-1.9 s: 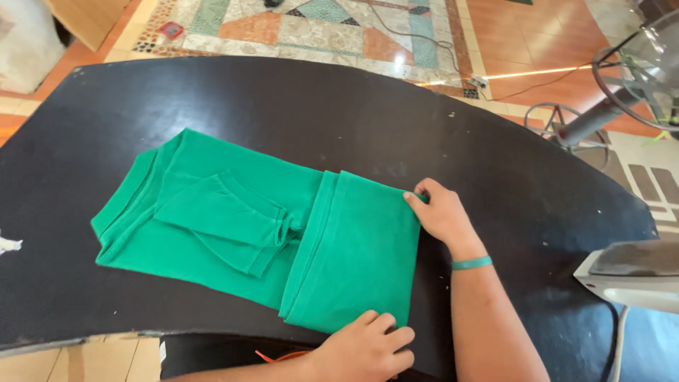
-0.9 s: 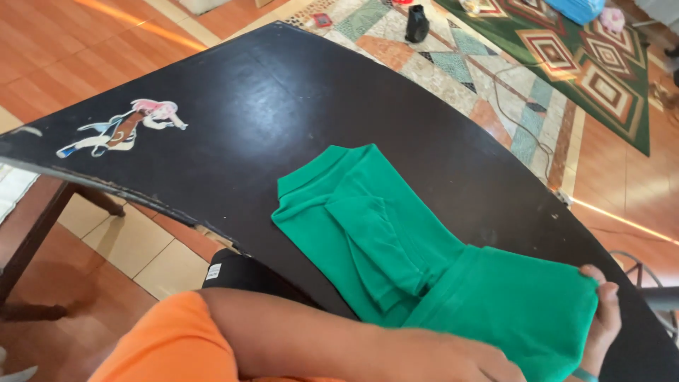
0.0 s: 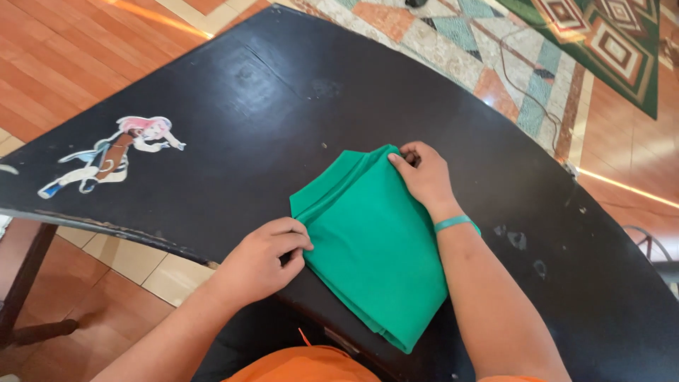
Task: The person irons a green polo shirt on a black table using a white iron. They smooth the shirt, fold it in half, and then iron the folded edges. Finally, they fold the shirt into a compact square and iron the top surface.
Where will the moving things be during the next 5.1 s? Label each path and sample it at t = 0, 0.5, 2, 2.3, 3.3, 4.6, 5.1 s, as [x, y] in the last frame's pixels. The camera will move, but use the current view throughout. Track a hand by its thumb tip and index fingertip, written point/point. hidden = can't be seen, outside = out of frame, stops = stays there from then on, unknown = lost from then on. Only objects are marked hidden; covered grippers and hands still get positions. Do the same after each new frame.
green polo shirt: [373, 244] [363, 240] [471, 290] [462, 308] [444, 311] stops
white and lilac clothes iron: outside outside outside outside [536, 335] hidden outside
left hand: [297, 246]/[308, 252] [296, 241]/[305, 243] [502, 380]/[511, 342] [504, 381]/[516, 348] [485, 261]/[487, 239] unknown
right hand: [392, 157]/[402, 154] [394, 156]/[404, 153] outside outside [548, 315]/[570, 312] unknown

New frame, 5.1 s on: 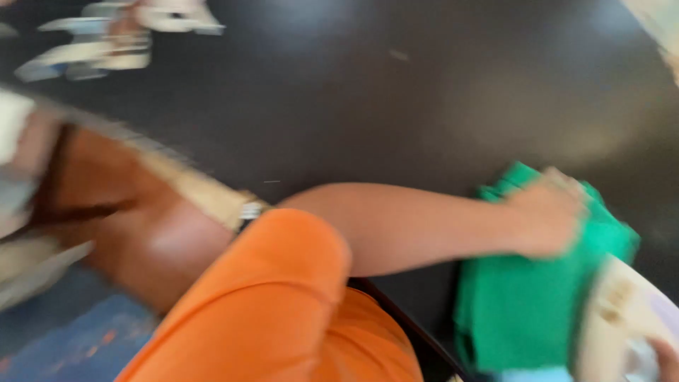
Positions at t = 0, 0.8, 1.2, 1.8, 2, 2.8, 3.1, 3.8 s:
white and lilac clothes iron: [631, 324] [533, 214] [531, 263] [537, 239] [537, 242] [528, 216] [528, 265] [522, 197]
left hand: [595, 237]/[568, 237] [461, 174]/[462, 148] [460, 173]/[463, 143] [474, 161]/[470, 144] [507, 151]/[480, 147] [483, 150]/[480, 142] [482, 146]/[476, 144] [481, 143]/[481, 135]
right hand: [610, 311]/[628, 314] [547, 197]/[569, 198] [542, 252]/[569, 240] [548, 223]/[558, 229] [548, 224]/[557, 231] [547, 195]/[559, 200] [544, 241]/[561, 232] [537, 181]/[561, 194]

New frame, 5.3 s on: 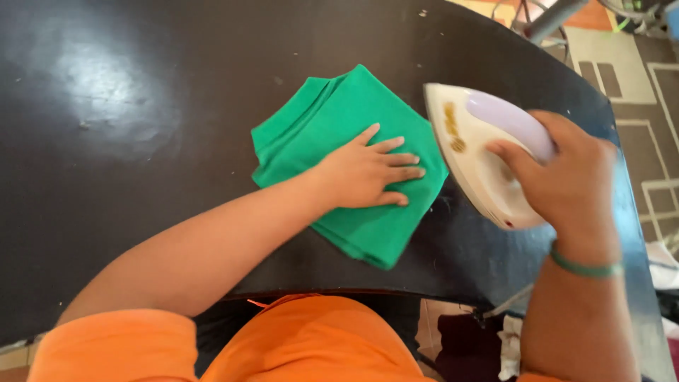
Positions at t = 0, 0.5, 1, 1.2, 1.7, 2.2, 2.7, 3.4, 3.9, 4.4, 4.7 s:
green polo shirt: [352, 164] [349, 147] stops
white and lilac clothes iron: [490, 154] [421, 182] [365, 185] [360, 186] [373, 187] [402, 206] [376, 199] [373, 241] [427, 166] [422, 120] [423, 113]
left hand: [405, 204]/[422, 173] [317, 132]/[308, 127] [284, 188]/[281, 166] [284, 198]/[284, 170] [278, 197]/[287, 177] [279, 200]/[278, 179] [273, 199]/[271, 182] [273, 197]/[272, 185] [273, 197]/[274, 185] [269, 196]/[272, 185] [274, 199]/[274, 188]
right hand: [494, 144]/[523, 121] [427, 186]/[434, 154] [377, 206]/[383, 163] [376, 210]/[377, 166] [390, 207]/[395, 161] [412, 200]/[405, 184] [392, 225]/[397, 177] [376, 283]/[370, 231] [436, 180]/[445, 141] [425, 109]/[433, 86] [422, 102]/[440, 81]

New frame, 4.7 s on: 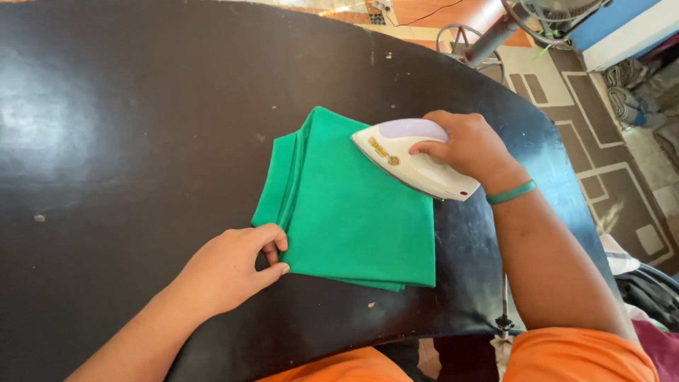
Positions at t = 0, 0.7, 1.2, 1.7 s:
white and lilac clothes iron: [414, 157] [390, 155] [383, 124] [447, 167]
right hand: [413, 148]/[425, 125] [387, 154]/[393, 125] [373, 115]/[388, 89] [442, 155]/[451, 135]

